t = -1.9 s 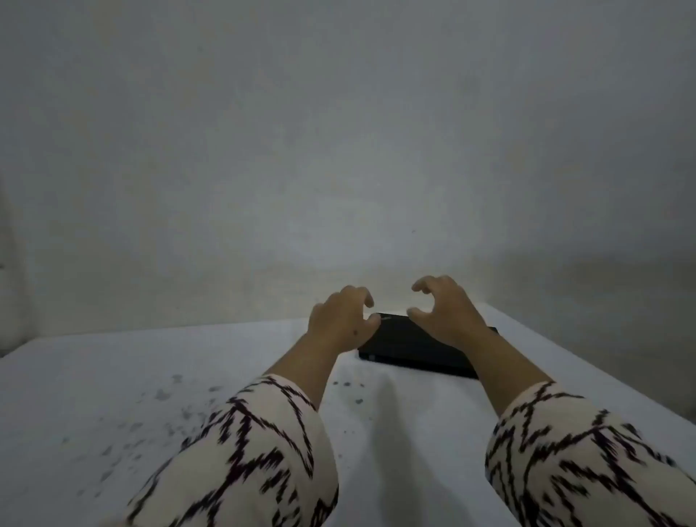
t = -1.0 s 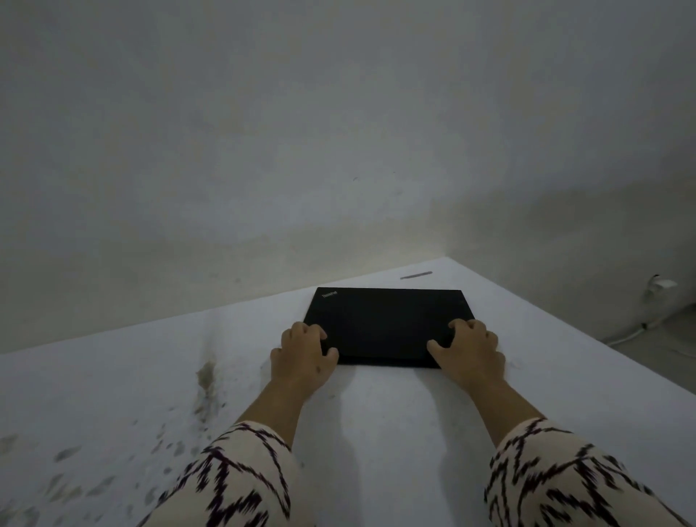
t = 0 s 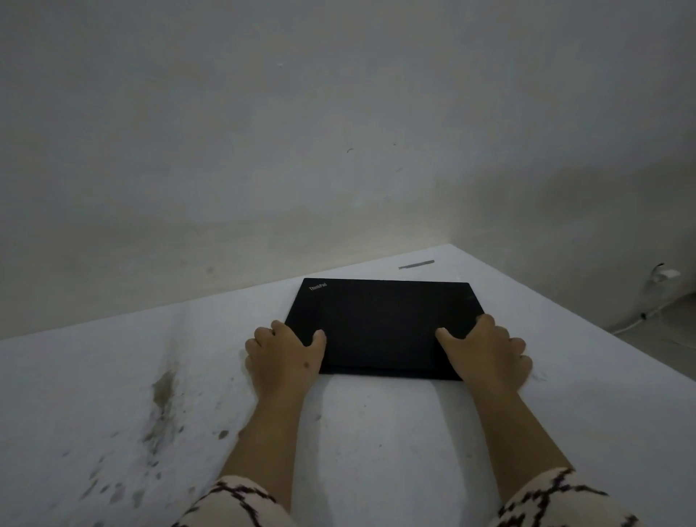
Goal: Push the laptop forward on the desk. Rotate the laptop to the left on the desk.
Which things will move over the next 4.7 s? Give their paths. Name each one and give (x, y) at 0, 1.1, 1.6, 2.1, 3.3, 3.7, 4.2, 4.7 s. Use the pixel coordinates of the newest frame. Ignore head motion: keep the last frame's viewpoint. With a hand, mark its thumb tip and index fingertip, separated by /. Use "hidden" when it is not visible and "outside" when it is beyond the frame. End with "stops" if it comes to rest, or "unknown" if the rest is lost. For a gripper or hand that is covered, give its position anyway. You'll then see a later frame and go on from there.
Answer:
black ThinkPad laptop: (386, 325) (340, 328) (233, 378) (134, 450) (114, 492) (84, 523) outside outside
left hand: (317, 328)/(284, 336) (253, 329)/(232, 338) (115, 395)/(91, 410) outside outside outside/(22, 496) outside/(12, 512) outside/(92, 519)
right hand: (442, 325)/(480, 324) (418, 324)/(437, 312) (336, 363)/(346, 347) (256, 428)/(273, 403) (202, 494)/(273, 433) (192, 509)/(245, 506) outside/(247, 496) outside/(199, 473)

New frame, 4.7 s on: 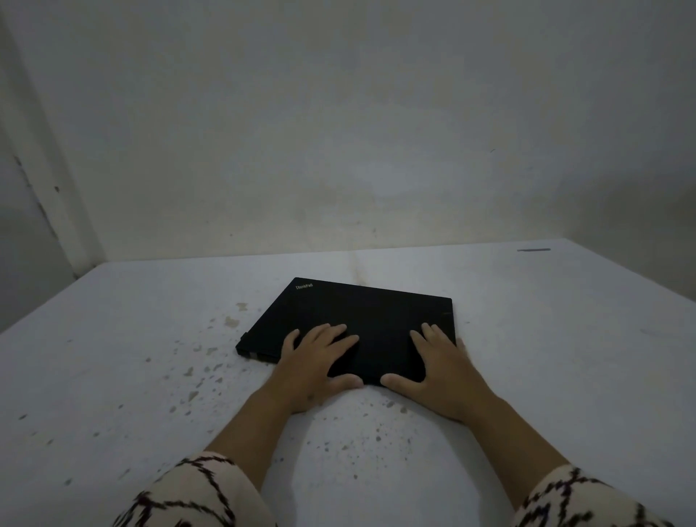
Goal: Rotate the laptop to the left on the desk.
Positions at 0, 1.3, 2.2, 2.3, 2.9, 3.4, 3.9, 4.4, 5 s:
black ThinkPad laptop: (363, 329) (347, 322) (347, 325) (348, 325) (355, 329) (351, 331) (344, 332) (341, 336) (319, 335)
left hand: (362, 374)/(358, 330) (349, 353)/(330, 318) (353, 337)/(305, 317) (354, 336)/(308, 316) (338, 327)/(310, 307) (366, 348)/(341, 314) (387, 402)/(362, 342) (376, 402)/(358, 342) (311, 408)/(308, 342)
right hand: (380, 371)/(410, 323) (374, 333)/(391, 311) (383, 303)/(406, 307) (384, 302)/(406, 309) (397, 320)/(417, 327) (384, 335)/(418, 310) (375, 356)/(400, 316) (373, 377)/(395, 324) (313, 395)/(361, 339)

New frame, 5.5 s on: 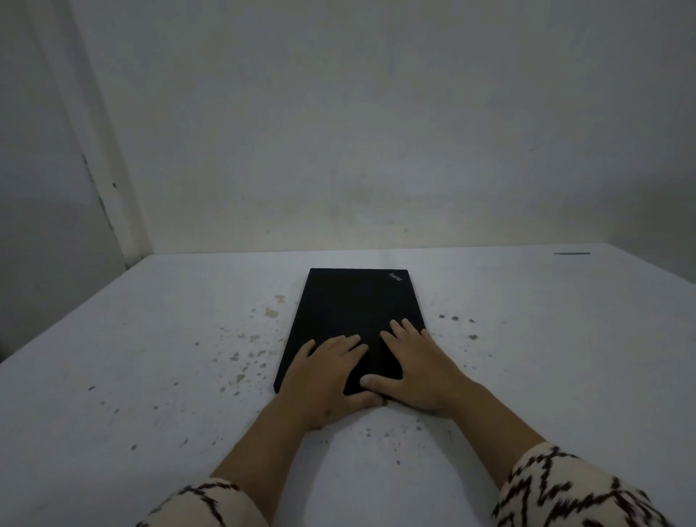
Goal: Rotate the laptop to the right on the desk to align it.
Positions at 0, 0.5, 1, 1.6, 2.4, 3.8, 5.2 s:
left hand: (384, 392)/(368, 337) (360, 391)/(353, 336) (323, 380)/(321, 334) (337, 360)/(285, 334) (338, 351)/(293, 332) (323, 337)/(320, 324) (309, 333)/(284, 309)
right hand: (360, 374)/(379, 325) (338, 369)/(369, 324) (319, 359)/(352, 325) (344, 331)/(359, 304) (358, 290)/(375, 290) (406, 287)/(412, 293) (427, 290)/(444, 299)

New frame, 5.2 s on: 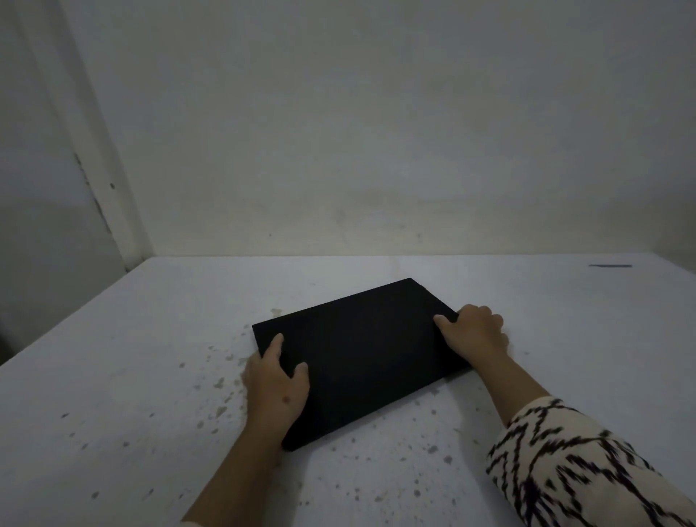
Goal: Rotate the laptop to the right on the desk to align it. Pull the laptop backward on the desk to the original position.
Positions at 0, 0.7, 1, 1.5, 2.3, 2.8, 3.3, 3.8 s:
black ThinkPad laptop: (367, 350) (373, 357) (372, 355) (378, 360) (383, 369) (385, 371) stops
left hand: (302, 360)/(277, 330) (298, 353)/(281, 329) (301, 364)/(282, 361) (296, 365)/(280, 345) (295, 372)/(277, 342) stops
right hand: (438, 311)/(459, 321) (458, 338)/(481, 356) (451, 332)/(478, 348) (454, 346)/(483, 367) (470, 361)/(496, 384) (475, 358)/(503, 375) (479, 363)/(506, 378) (478, 365)/(503, 380)

